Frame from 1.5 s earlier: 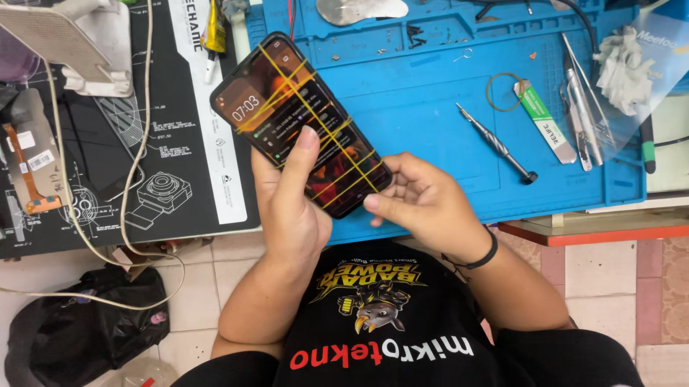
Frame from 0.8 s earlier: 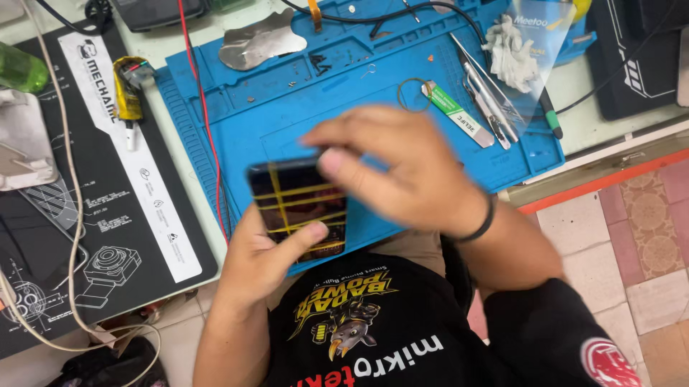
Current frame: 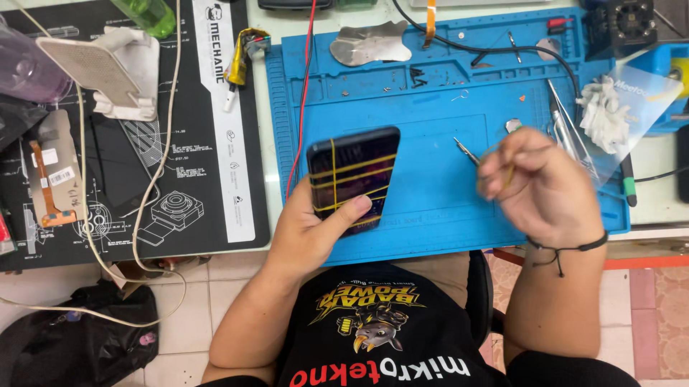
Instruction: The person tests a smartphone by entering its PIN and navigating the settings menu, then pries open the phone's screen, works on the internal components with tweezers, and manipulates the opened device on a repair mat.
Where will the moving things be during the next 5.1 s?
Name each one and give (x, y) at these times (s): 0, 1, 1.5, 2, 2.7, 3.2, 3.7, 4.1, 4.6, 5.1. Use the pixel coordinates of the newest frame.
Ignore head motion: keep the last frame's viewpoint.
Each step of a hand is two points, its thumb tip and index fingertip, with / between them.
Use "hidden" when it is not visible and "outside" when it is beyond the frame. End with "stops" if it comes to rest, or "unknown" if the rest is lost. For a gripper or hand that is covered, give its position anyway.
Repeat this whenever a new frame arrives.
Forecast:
smartphone wrapped in yellow rubber bands: (351, 181) (306, 170) (259, 156) (306, 176) (271, 177) (275, 160) (280, 164) (267, 169) (270, 166) (284, 169)
yellow rubber band: (508, 177) (331, 166) (277, 162) hidden hidden hidden hidden hidden hidden hidden
left hand: (362, 205)/(362, 174) (328, 186)/(311, 154) (288, 176)/(260, 146) (193, 234)/(299, 157) (273, 184)/(323, 196) (278, 140)/(334, 160) (280, 139)/(333, 163) (268, 141)/(318, 161) (270, 140)/(319, 157) (283, 140)/(336, 155)
right hand: (523, 159)/(514, 160) (419, 171)/(384, 185) (420, 185)/(389, 209) (383, 198)/(372, 174) (682, 219)/(665, 210) outside outside outside (659, 301)/(643, 297) outside

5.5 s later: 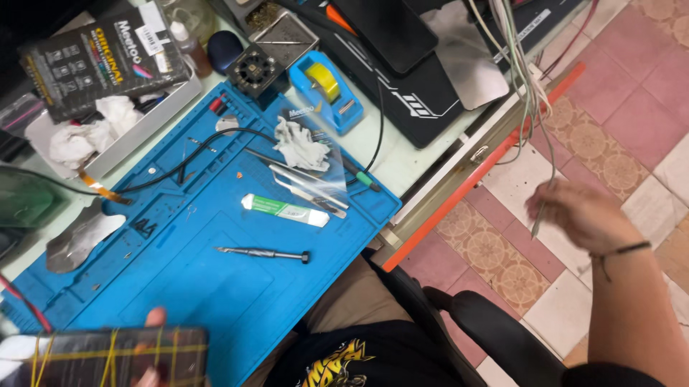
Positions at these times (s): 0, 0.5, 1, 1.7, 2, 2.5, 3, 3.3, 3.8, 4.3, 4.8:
smartphone wrapped in yellow rubber bands: (113, 358) (265, 220) (313, 200) (226, 266) (231, 270) (225, 287) (310, 239) (308, 242) (295, 246) (310, 233) (320, 247)
grey charging cable: (549, 177) (440, 180) (439, 179) (565, 177) (491, 162) hidden hidden hidden hidden hidden hidden
mint green charging cable: hidden hidden hidden hidden (485, 140) (497, 191) (477, 216) (439, 209) (431, 217) (503, 130) (503, 130)
left hand: (137, 339)/(143, 291) (312, 219)/(287, 186) (346, 203)/(326, 175) (265, 270)/(219, 223) (268, 272)/(225, 227) (267, 282)/(232, 245) (341, 246)/(317, 209) (345, 245)/(317, 209) (350, 242)/(318, 211) (368, 239)/(354, 219) (386, 280)/(353, 205)
right hand: (541, 188)/(533, 193) (432, 188)/(424, 181) (419, 188)/(414, 181) (547, 190)/(552, 183) (484, 174)/(497, 166) (484, 207)/(479, 211) (467, 232)/(463, 224) (425, 224)/(421, 221) (414, 228)/(414, 230) (419, 292)/(424, 263) (358, 290)/(339, 189)

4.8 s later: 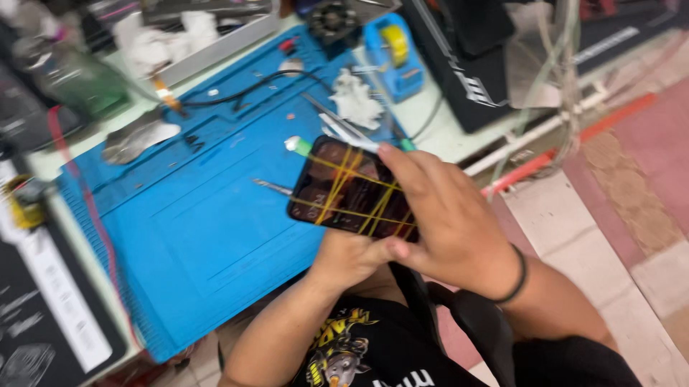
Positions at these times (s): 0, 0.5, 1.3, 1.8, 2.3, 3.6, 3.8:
smartphone wrapped in yellow rubber bands: (361, 193) (533, 72) (541, 44) (526, 29) hidden (542, 33) (542, 33)
plain black smartphone: (474, 22) (474, 22) (474, 22) (474, 22) outside outside (388, 18)
left hand: (406, 250)/(390, 176) (288, 288)/(331, 216) (265, 303)/(315, 250) (280, 344)/(299, 296) (302, 313)/(299, 292) (274, 300)/(285, 299) (309, 318)/(306, 311)
right hand: (379, 251)/(390, 146) (530, 117)/(524, 86) (502, 93)/(568, 60) (492, 70)/(553, 6) (411, 10)/outside (415, 12)/outside outside

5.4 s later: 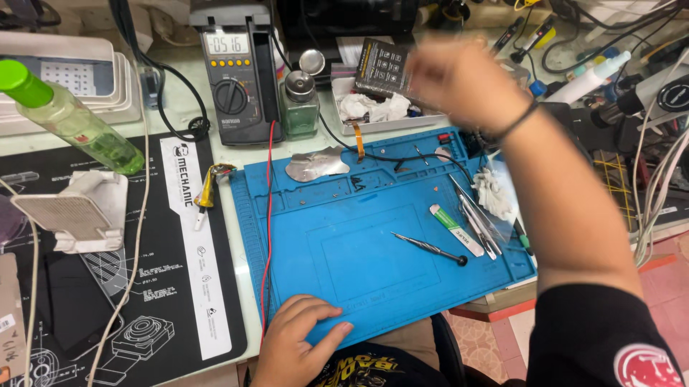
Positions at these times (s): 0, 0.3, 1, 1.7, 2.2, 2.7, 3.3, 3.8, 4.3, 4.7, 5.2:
crumpled white tissue: (494, 193) (494, 193) (494, 193) (378, 310) (321, 310) (328, 297) (343, 282) (376, 316) (311, 385) outside (458, 378)
left hand: (347, 328)/(336, 314) (343, 328)/(333, 316) (337, 335)/(326, 320) (364, 334)/(352, 287) (318, 324)/(310, 294) (329, 308)/(316, 275) (348, 296)/(335, 271) (386, 336)/(378, 296) outside/(318, 378) outside/(321, 371) outside/(307, 367)

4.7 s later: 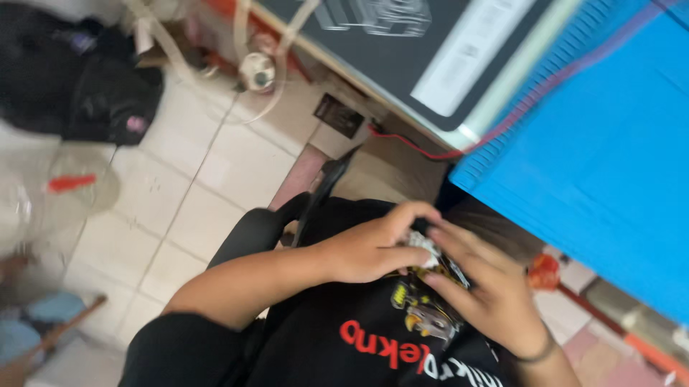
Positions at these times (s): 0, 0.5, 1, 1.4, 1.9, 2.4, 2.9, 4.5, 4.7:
crumpled white tissue: (423, 246) (505, 324) (427, 251) (331, 147) hidden hidden hidden hidden hidden
left hand: (423, 258)/(436, 216) (388, 218)/(393, 196) (433, 266)/(456, 246) (348, 133)/(337, 136) (352, 124)/(345, 114) (385, 190)/(379, 161) (375, 204)/(374, 153) (403, 208)/(399, 143) (400, 207)/(397, 153)
right hand: (434, 282)/(441, 238) (503, 328)/(508, 310) (428, 250)/(417, 237) (432, 215)/(412, 205) (449, 215)/(431, 208) (626, 295)/(629, 284) outside outside outside

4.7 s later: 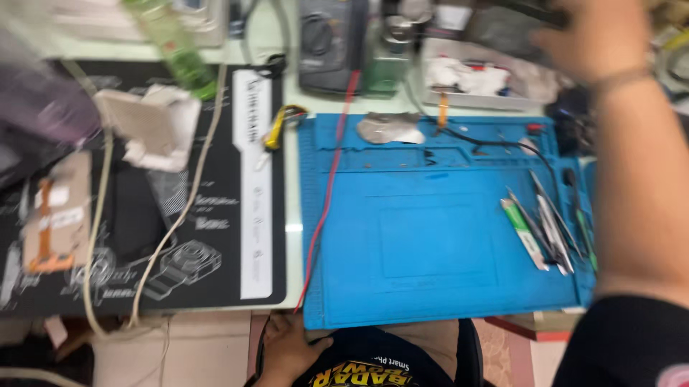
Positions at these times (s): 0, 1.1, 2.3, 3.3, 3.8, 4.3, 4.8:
black Meetoo screen box: (517, 30) (258, 61) (242, 53) stops
translucent purple mug: (48, 108) (48, 108) (9, 75) (456, 335) hidden hidden outside
left hand: (336, 340)/(309, 297) (335, 344)/(312, 298) (73, 52)/outside outside unknown
right hand: (527, 34)/(547, 1) (251, 34)/(239, 10) (496, 249)/(485, 234) (461, 226)/(455, 216) unknown

